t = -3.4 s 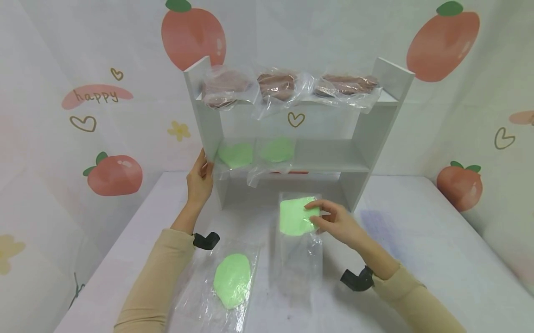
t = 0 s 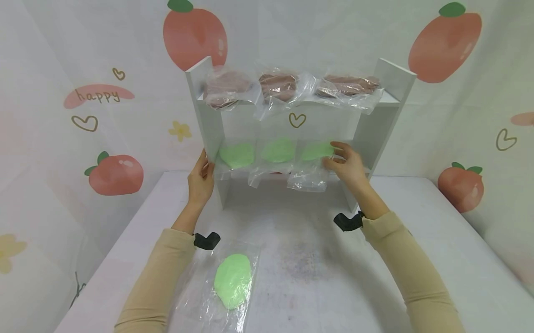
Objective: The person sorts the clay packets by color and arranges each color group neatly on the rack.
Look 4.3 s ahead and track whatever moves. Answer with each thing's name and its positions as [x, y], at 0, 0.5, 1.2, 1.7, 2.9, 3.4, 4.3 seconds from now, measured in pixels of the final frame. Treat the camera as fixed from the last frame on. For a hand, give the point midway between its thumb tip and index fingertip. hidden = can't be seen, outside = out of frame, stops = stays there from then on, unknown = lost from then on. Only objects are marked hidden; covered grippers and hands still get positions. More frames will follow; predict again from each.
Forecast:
right hand: [327, 150] [323, 151] [320, 152] [322, 156] [288, 207] [269, 231] [251, 258]

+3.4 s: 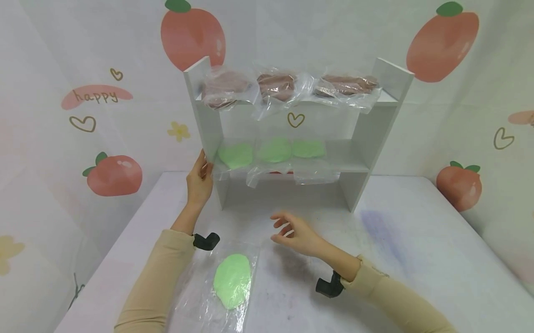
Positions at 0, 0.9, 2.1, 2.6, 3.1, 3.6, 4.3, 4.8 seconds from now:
green clay packet: [232, 280] [232, 280] [235, 279] [243, 272] [252, 262] [262, 248] [275, 240] [284, 232]
right hand: [268, 231] [250, 258] [249, 266] [257, 258] [258, 249] [269, 240] [277, 227] [286, 217]

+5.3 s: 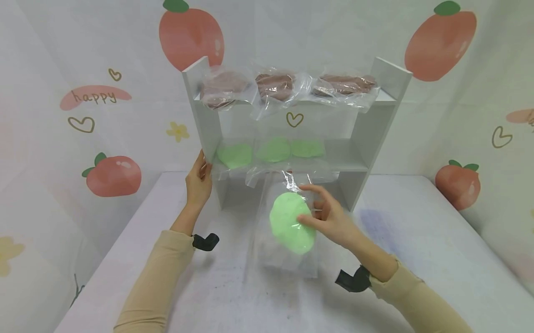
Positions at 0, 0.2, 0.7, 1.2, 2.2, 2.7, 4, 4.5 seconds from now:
green clay packet: [292, 222] [296, 214] [314, 189] [338, 172] [376, 156] [361, 157] [340, 155] [339, 152]
right hand: [297, 205] [302, 198] [323, 180] [350, 164] [385, 152] [365, 154] [342, 153] [347, 157]

